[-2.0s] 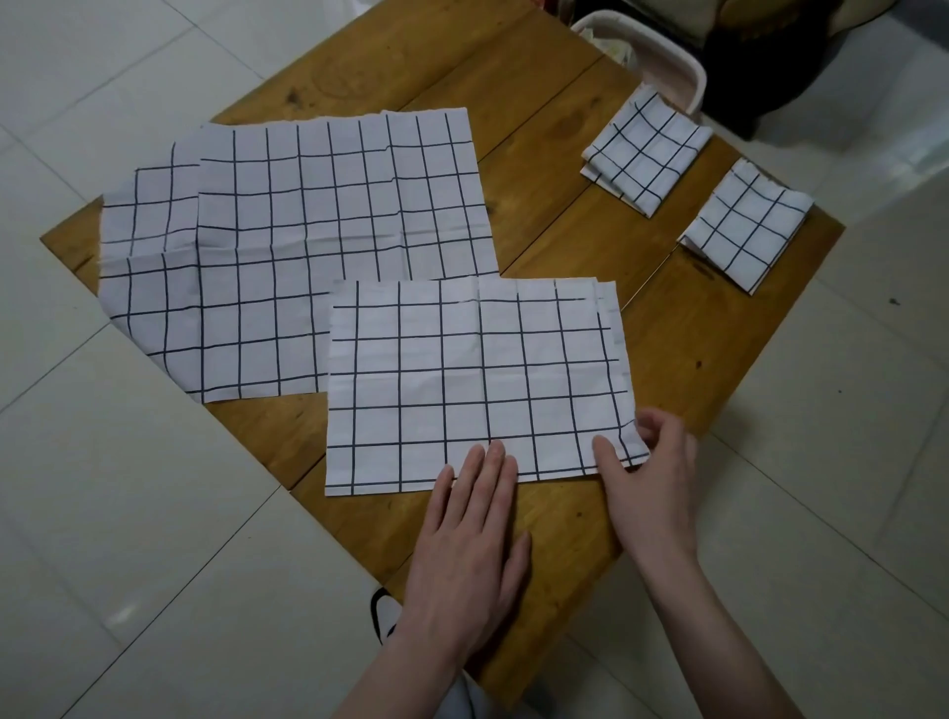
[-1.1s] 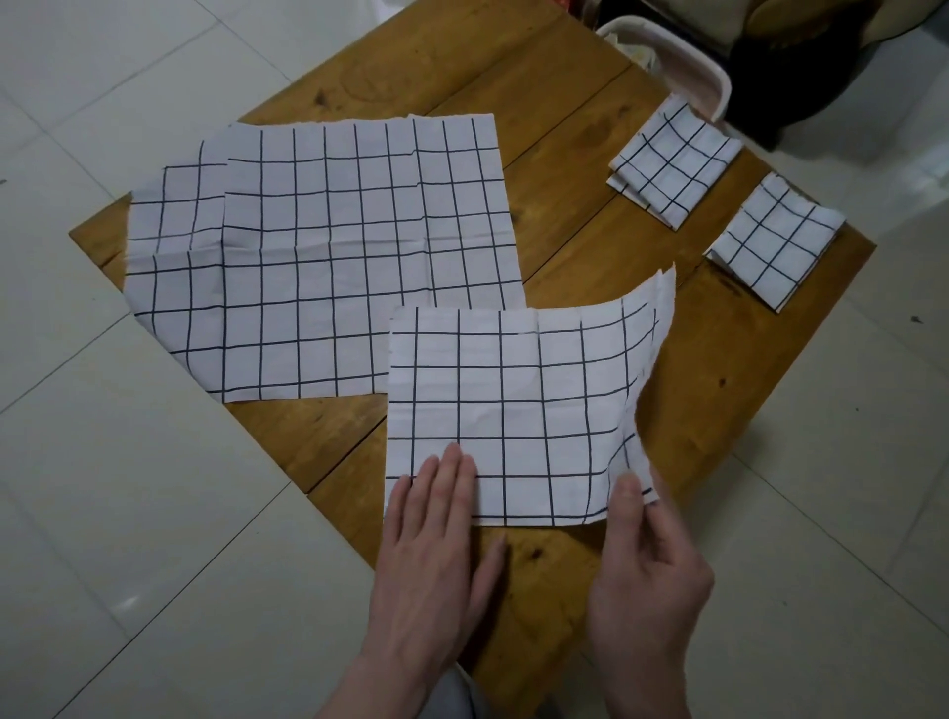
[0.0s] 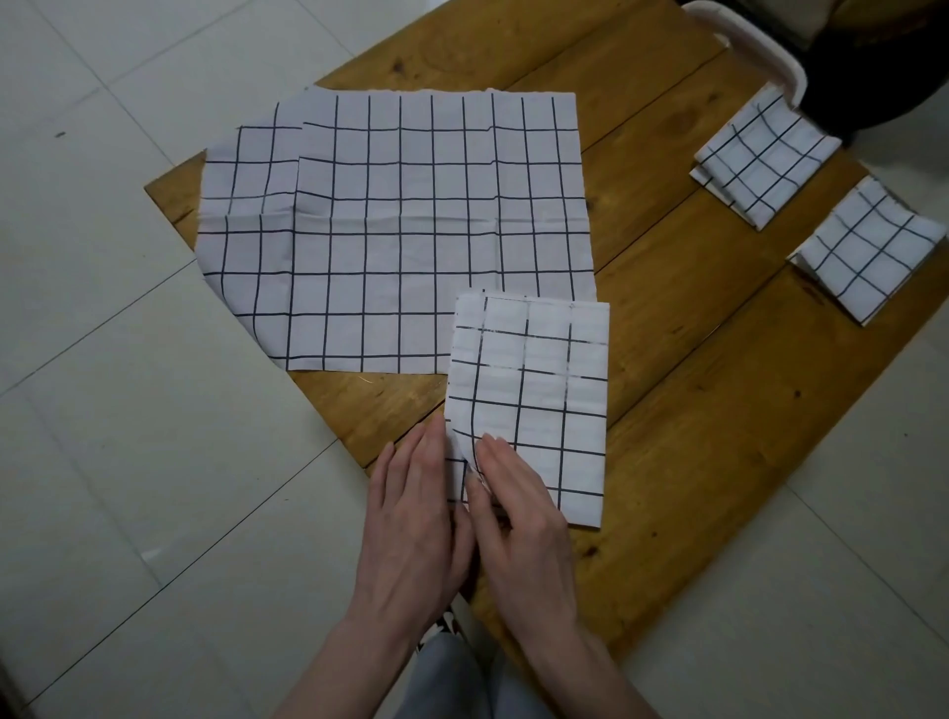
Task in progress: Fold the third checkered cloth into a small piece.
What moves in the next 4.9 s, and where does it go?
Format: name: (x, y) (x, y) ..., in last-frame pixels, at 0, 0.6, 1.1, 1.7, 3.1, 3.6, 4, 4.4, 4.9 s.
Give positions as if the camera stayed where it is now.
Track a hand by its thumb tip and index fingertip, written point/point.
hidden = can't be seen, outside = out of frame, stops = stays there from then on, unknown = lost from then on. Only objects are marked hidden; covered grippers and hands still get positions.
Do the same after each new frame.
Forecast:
white checkered cloth: (526, 406) (527, 406) (557, 391) (565, 385) (561, 387) (558, 386) (561, 387) (565, 394) (576, 424)
left hand: (461, 494)/(437, 421) (510, 557)/(517, 494) (479, 473)/(466, 421) (515, 526)/(515, 459) (514, 535)/(494, 461) (555, 519)/(534, 453) (575, 521)/(563, 454) (581, 529)/(563, 461) (580, 553)/(560, 484)
right hand: (474, 481)/(480, 438) (576, 449)/(567, 416) (570, 491)/(581, 442) (535, 506)/(537, 447) (630, 505)/(651, 436) (642, 462)/(652, 434) (629, 429)/(683, 415) (633, 431)/(696, 397) (651, 465)/(659, 436)

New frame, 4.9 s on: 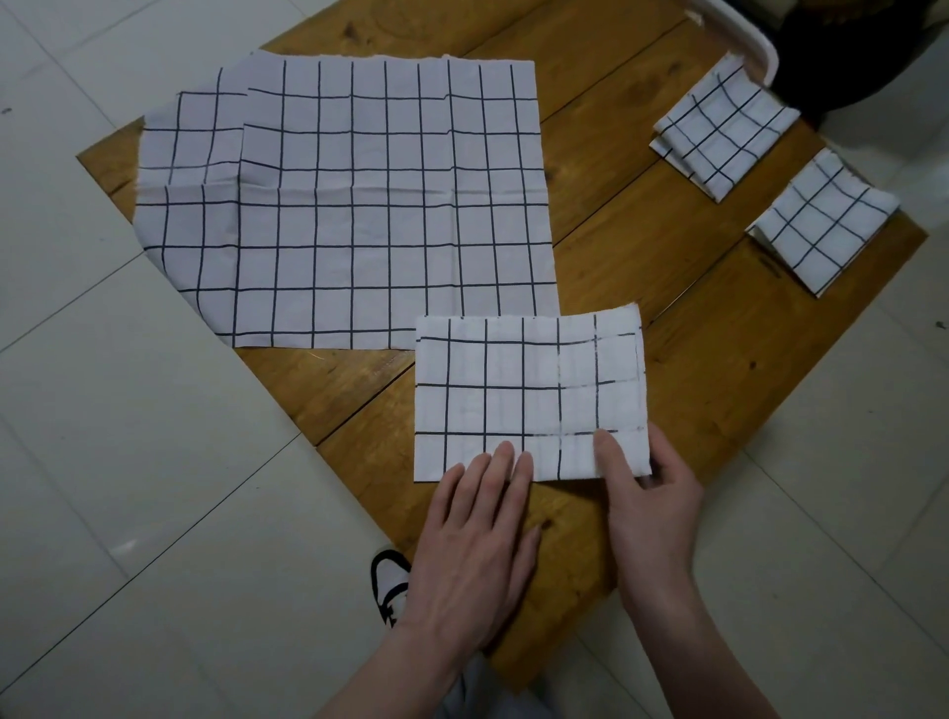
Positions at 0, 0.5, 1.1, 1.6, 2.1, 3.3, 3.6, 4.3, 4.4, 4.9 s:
white checkered cloth: (531, 397) (497, 395) (469, 386) (465, 391) (466, 396) (477, 387) (476, 387) (478, 387) (477, 386) (483, 417)
left hand: (535, 526)/(517, 458) (500, 515)/(479, 448) (443, 497)/(418, 431) (422, 499)/(416, 424) (433, 505)/(420, 446) (446, 507)/(443, 441) (445, 510)/(440, 439) (432, 504)/(434, 439) stops
right hand: (603, 435)/(611, 406) (563, 457)/(550, 461) (484, 471)/(487, 421) (440, 478)/(450, 429) (529, 417)/(506, 385) (475, 488)/(487, 431) (450, 504)/(463, 438) (511, 503)/(537, 432) (511, 501)/(536, 431) (499, 418)/(523, 361)

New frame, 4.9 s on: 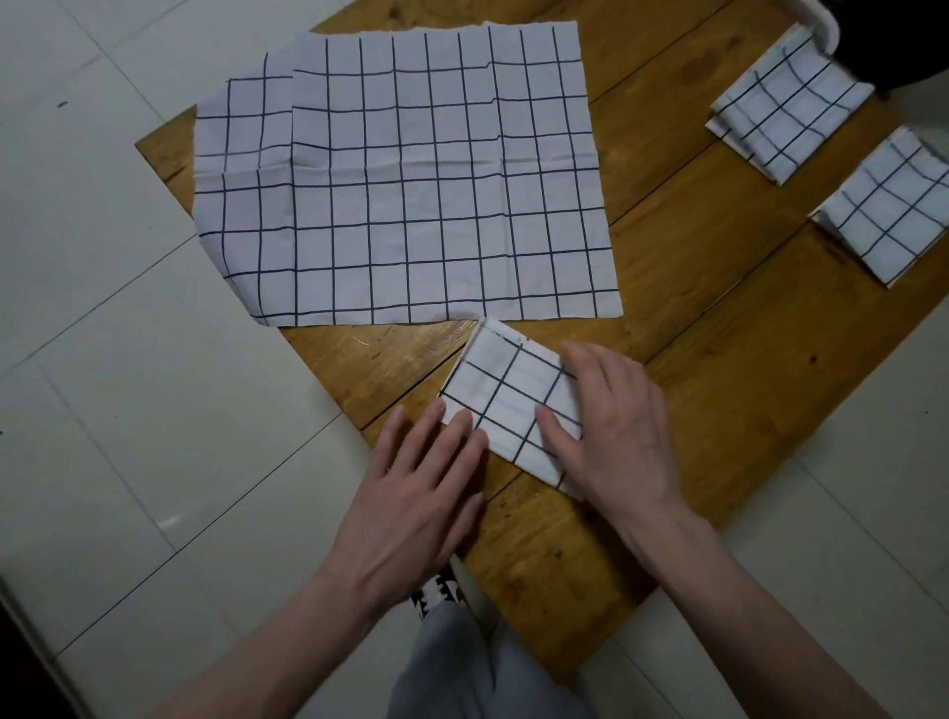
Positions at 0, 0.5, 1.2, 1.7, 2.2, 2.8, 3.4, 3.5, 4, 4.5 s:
white checkered cloth: (526, 406) (525, 418) (543, 412) (663, 424) hidden hidden hidden hidden hidden hidden
left hand: (477, 490)/(472, 430) (493, 453)/(476, 407) (500, 438)/(471, 386) (540, 399)/(569, 373) unknown
right hand: (543, 407)/(569, 350) (537, 409)/(568, 375) (564, 406)/(572, 388) (755, 419)/(750, 391) unknown

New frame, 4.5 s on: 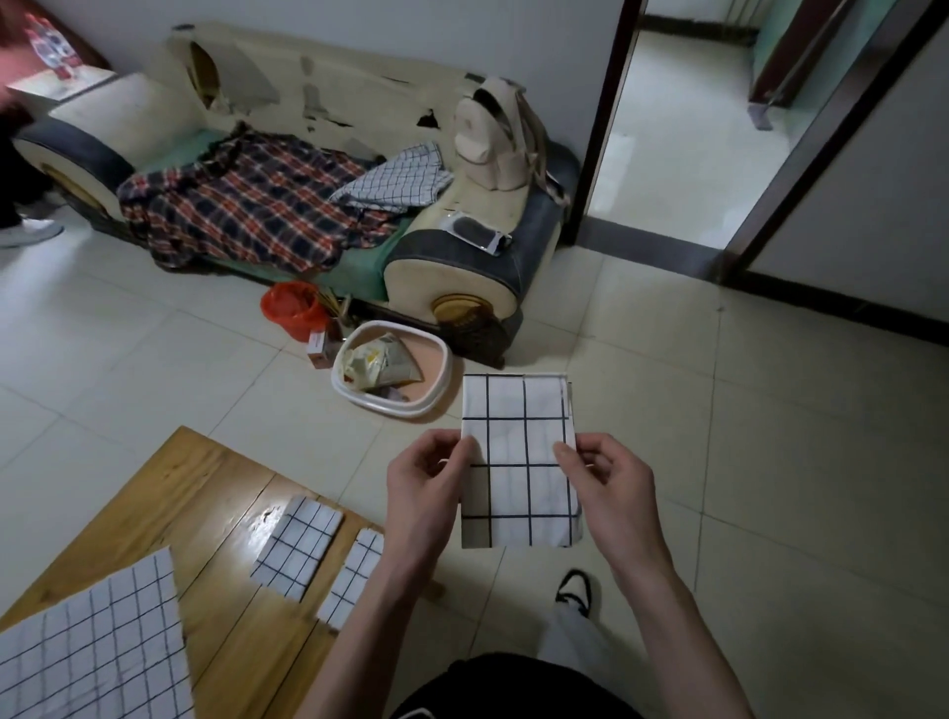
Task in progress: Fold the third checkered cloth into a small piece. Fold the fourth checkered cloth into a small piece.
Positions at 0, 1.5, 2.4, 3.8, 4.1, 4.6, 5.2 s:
white checkered cloth: (519, 461) (292, 245) (74, 330) (216, 511) (231, 513) stops
left hand: (469, 439)/(478, 443) (262, 269)/(266, 264) (72, 366)/(55, 355) (243, 515)/(230, 534) (253, 520)/(247, 539) (244, 513)/(241, 535) (189, 477)/(194, 511)
right hand: (559, 444)/(557, 449) (299, 216)/(300, 218) (57, 302)/(61, 302) (187, 506)/(189, 508) (204, 507)/(206, 513) (203, 498)/(201, 507) (134, 444)/(118, 477)

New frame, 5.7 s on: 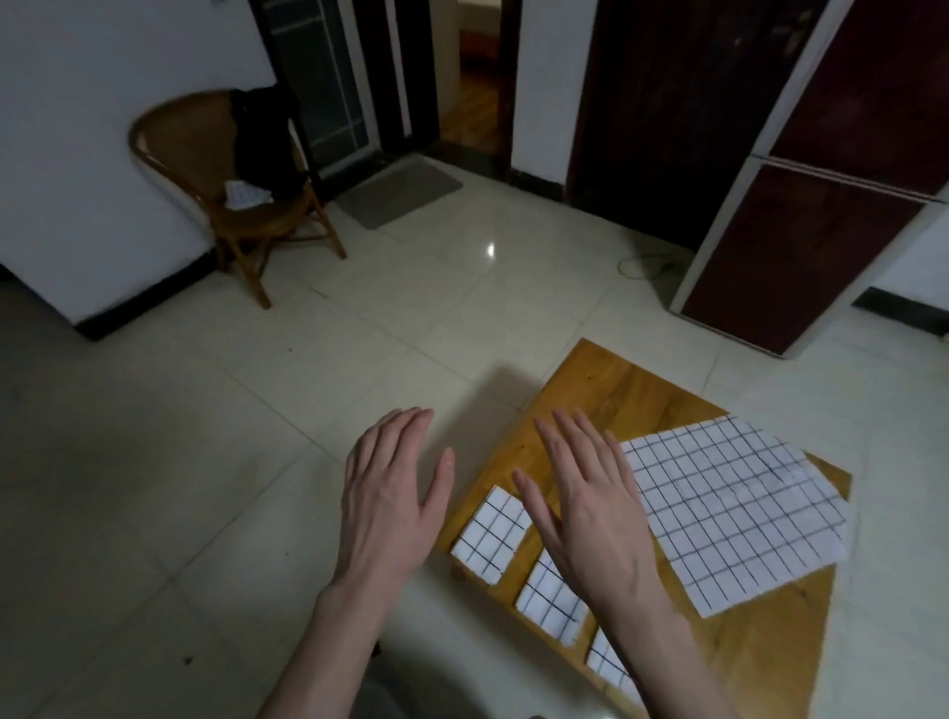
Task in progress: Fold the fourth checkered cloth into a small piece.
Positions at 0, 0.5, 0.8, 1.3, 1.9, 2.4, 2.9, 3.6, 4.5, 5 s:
left hand: (443, 453)/(428, 415) (276, 341)/(276, 319) (257, 288)/(262, 267) (344, 202)/(350, 187) (456, 139)/(463, 128) (552, 95)/(562, 91) (639, 89)/(651, 87) (833, 104)/(851, 108) outside outside
right hand: (519, 470)/(542, 421) (362, 339)/(403, 308) (324, 296)/(370, 272) (390, 216)/(426, 201) (503, 149)/(536, 147) (582, 119)/(610, 125) (661, 102)/(692, 117) (840, 130)/(876, 144) outside outside

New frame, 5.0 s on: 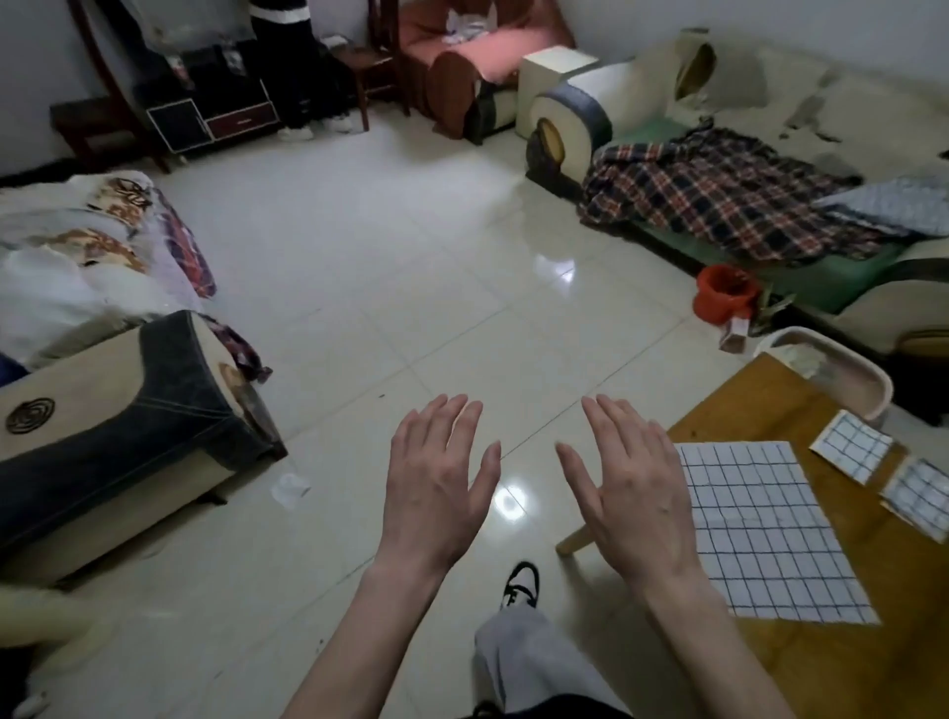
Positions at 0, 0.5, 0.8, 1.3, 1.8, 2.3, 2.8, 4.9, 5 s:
white checkered cloth: (753, 526) (753, 526) (753, 526) (753, 526) (753, 526) (753, 526) (753, 526) (796, 505) (776, 511)
left hand: (486, 443)/(467, 406) (560, 335)/(554, 308) (608, 312)/(609, 286) (695, 317)/(708, 302) (758, 379)/(783, 369) (744, 437)/(760, 436) (710, 480)/(733, 479) (738, 439)/(750, 453) (718, 446)/(724, 462)
right hand: (567, 446)/(594, 404) (619, 355)/(652, 337) (658, 333)/(694, 324) (744, 349)/(792, 360) (809, 419)/(864, 439) (772, 494)/(812, 508) (729, 532)/(757, 543) (762, 608)/(792, 579) (734, 613)/(766, 584)

